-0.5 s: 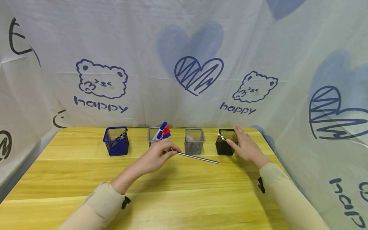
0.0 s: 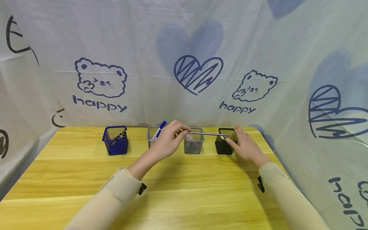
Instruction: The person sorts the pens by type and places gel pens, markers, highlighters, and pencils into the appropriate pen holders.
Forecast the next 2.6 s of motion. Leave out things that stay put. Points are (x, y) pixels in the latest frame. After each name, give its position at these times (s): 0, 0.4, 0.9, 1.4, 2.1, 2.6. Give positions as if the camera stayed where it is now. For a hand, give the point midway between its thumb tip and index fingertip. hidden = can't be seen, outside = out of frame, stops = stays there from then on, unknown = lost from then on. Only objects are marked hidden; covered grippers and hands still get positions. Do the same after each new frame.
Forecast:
striped pencil: (206, 134) (211, 127) (213, 127) (217, 130) (222, 135) (223, 137)
left hand: (188, 131) (195, 124) (203, 121) (210, 122) (216, 127) (216, 126)

